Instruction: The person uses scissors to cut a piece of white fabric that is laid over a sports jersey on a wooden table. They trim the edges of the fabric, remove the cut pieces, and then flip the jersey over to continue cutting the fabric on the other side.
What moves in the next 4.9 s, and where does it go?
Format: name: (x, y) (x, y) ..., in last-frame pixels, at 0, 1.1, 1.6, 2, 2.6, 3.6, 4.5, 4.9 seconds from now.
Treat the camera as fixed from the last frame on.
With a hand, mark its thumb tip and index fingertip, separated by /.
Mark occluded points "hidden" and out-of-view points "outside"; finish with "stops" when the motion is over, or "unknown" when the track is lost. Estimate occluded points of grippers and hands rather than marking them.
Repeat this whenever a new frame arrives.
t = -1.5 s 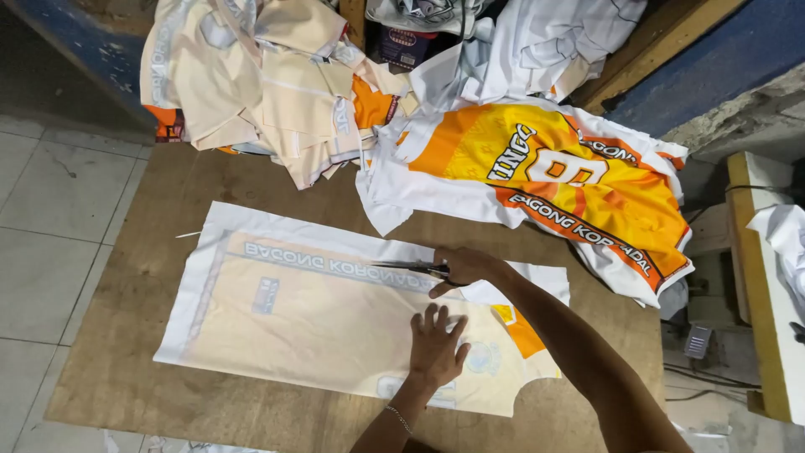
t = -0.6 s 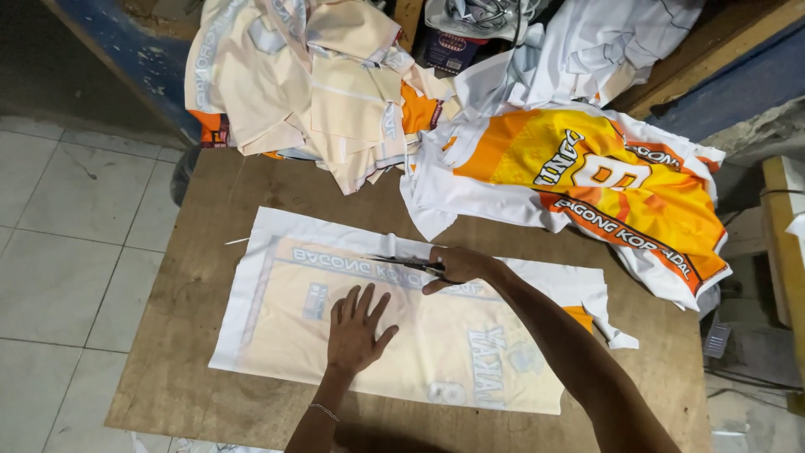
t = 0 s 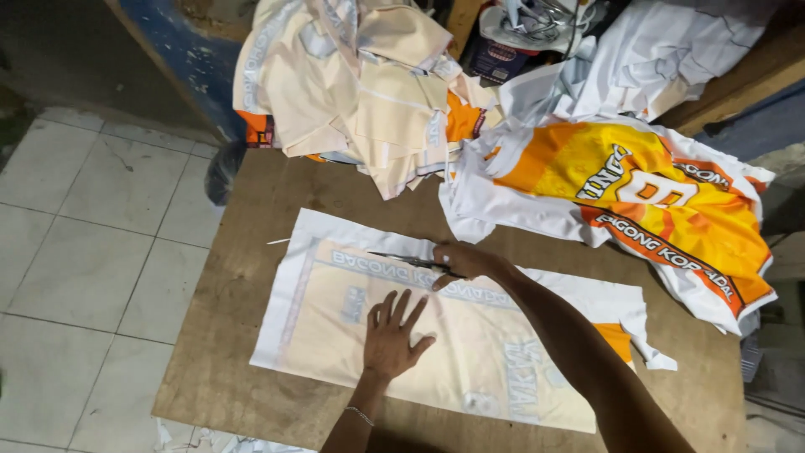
black-handled scissors: (421, 262) (348, 243) (322, 231) (342, 241) (433, 227) (582, 353) (554, 335) (600, 362)
folded cream jersey panel: (434, 333) (429, 329) (430, 333) (431, 337) (426, 333) (438, 331) (453, 330) (556, 354)
long white fabric offcut: (585, 296) (585, 296) (585, 296) (585, 296) (525, 287) (540, 294) hidden hidden
short white fabric strip: (277, 299) (277, 299) (277, 299) (277, 299) (277, 299) (277, 299) (277, 299) (393, 325)
left hand: (435, 336)/(425, 298) (433, 338)/(417, 303) (430, 338)/(419, 301) (431, 337)/(420, 301) (420, 274)/(394, 251) (411, 375)/(395, 342) (443, 374)/(428, 337) (407, 405)/(394, 367)
right hand: (433, 290)/(442, 269) (352, 270)/(377, 256) (325, 257)/(342, 237) (352, 271)/(362, 226) (420, 259)/(444, 245) (563, 362)/(570, 372) (544, 362)/(560, 353) (592, 391)/(603, 379)

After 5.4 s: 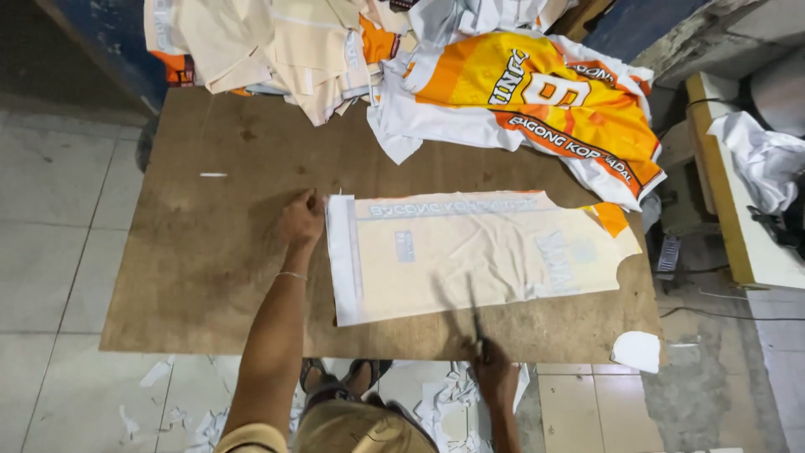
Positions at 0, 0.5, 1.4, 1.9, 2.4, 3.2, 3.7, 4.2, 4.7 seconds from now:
black-handled scissors: (478, 330) (388, 352) (352, 369) (348, 361) (339, 329) (341, 273) (336, 253) (355, 236) (588, 294)
folded cream jersey panel: (478, 252) (475, 259) (475, 256) (475, 256) (475, 256) (475, 256) (475, 256) (475, 256) (442, 266)
short white fabric strip: (341, 260) (344, 261) (331, 259) (331, 259) (331, 257) (332, 259) (330, 260) (325, 277) hidden
left hand: (323, 195)/(315, 190) (325, 194)/(325, 198) (338, 317)/(328, 279) (341, 319)/(329, 281) (339, 318)/(324, 277) (341, 320)/(326, 278) (340, 320)/(324, 280) (324, 331)/(323, 315) (318, 284)/(312, 267)
right hand: (470, 345)/(470, 342) (377, 384)/(392, 369) (337, 386)/(353, 374) (339, 385)/(356, 388) (337, 345)/(341, 352) (335, 283)/(343, 305) (329, 260)/(338, 279) (354, 234)/(360, 257) (559, 296)/(568, 307)

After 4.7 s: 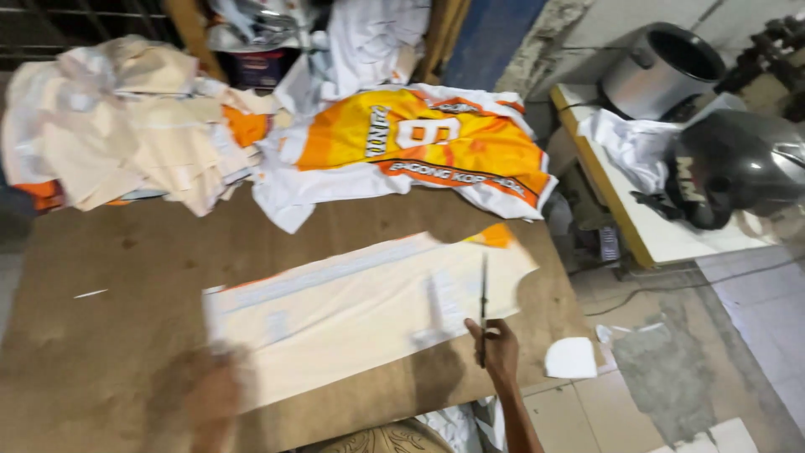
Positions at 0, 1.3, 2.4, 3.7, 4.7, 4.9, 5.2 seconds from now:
black-handled scissors: (483, 315) (480, 331) (531, 282) stops
folded cream jersey panel: (371, 312) (255, 197) (170, 96) stops
orange Domingo 09 jersey fabric: (409, 145) (409, 145) (423, 131) (358, 319) (280, 350) (157, 351) (232, 194)
left hand: (237, 366)/(230, 349) (241, 109)/(253, 115) (342, 146)/(344, 147) (166, 294)/(176, 263) unknown
right hand: (466, 321)/(480, 329) (462, 339)/(470, 350) (529, 298)/(534, 299) (335, 328)/(337, 327) (442, 294)/(445, 297) unknown

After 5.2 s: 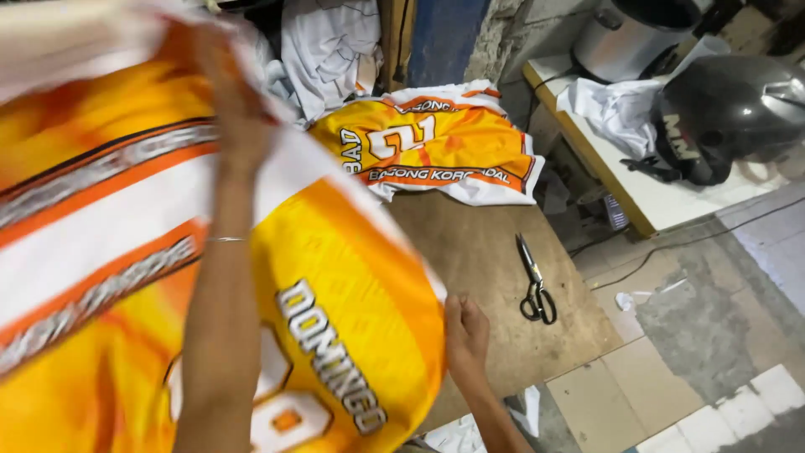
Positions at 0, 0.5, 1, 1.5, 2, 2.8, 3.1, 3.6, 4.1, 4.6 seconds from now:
orange Domingo 09 jersey fabric: (201, 264) (287, 308) (314, 309) (313, 265) (304, 273) (321, 322) (330, 328) (321, 297) (297, 272) (302, 297)
left hand: (232, 90)/(188, 59) (272, 348)/(242, 328) (303, 416)/(265, 409) (230, 287)/(195, 267) (216, 433)/(186, 412) outside unknown
right hand: (450, 300)/(450, 320) (460, 280)/(468, 277) (450, 304)/(443, 279) (410, 243)/(409, 205) (449, 325)/(460, 297) (531, 380)/(540, 370) (567, 408)/(568, 388) (458, 290)/(472, 274) (405, 250)/(416, 230) (468, 342)/(494, 327)

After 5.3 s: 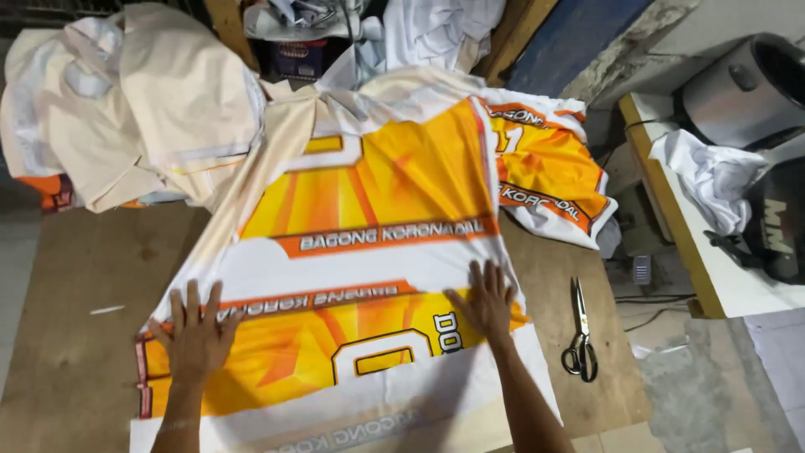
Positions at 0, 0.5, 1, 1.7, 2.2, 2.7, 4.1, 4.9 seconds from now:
orange Domingo 09 jersey fabric: (352, 283) (357, 287) (338, 276) (338, 281) (337, 281) (331, 278) (334, 249) (344, 304)
left hand: (239, 311)/(220, 280) (211, 264)/(168, 246) (224, 281)/(198, 258) (130, 402)/(122, 393) (124, 392)/(119, 387) (114, 387)/(114, 375) (126, 368)/(85, 395) (190, 421)/(158, 395)
right hand: (449, 291)/(472, 258) (463, 251)/(480, 227) (457, 253)/(472, 233) (518, 352)/(529, 349) (527, 331)/(535, 330) (534, 343)/(540, 338) (508, 331)/(536, 323) (520, 374)/(541, 361)

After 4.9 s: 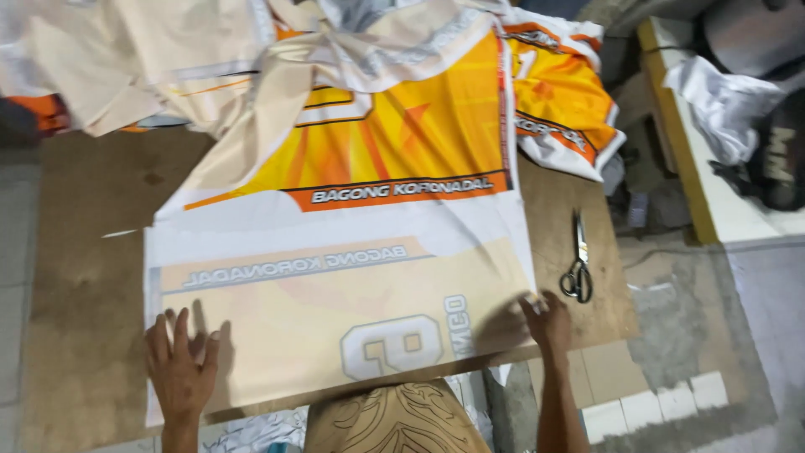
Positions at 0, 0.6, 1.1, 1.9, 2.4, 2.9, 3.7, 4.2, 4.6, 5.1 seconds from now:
black-handled scissors: (579, 259) (579, 259) (579, 259) (579, 259) (579, 259) (579, 259) (578, 255) (472, 279) stops
orange Domingo 09 jersey fabric: (352, 233) (333, 217) (348, 219) (368, 233) (363, 235) (364, 228) (357, 237) (357, 229) (346, 224) (349, 224)
left hand: (210, 340)/(177, 316) (208, 273)/(190, 247) (340, 245)/(335, 221) (461, 324)/(453, 296) (463, 213)/(460, 204) (469, 210)/(468, 204) (362, 308)/(345, 294) (166, 221)/(157, 197) (172, 215)/(159, 209) (170, 205)/(148, 201)
right hand: (520, 301)/(540, 290) (515, 227)/(516, 228) (510, 326)/(518, 332) (513, 334)/(517, 337) (516, 344)/(518, 344) (510, 336)/(513, 339) (568, 270)/(582, 265) (468, 306)/(482, 285) (465, 307)/(478, 293) (463, 307)/(479, 293)

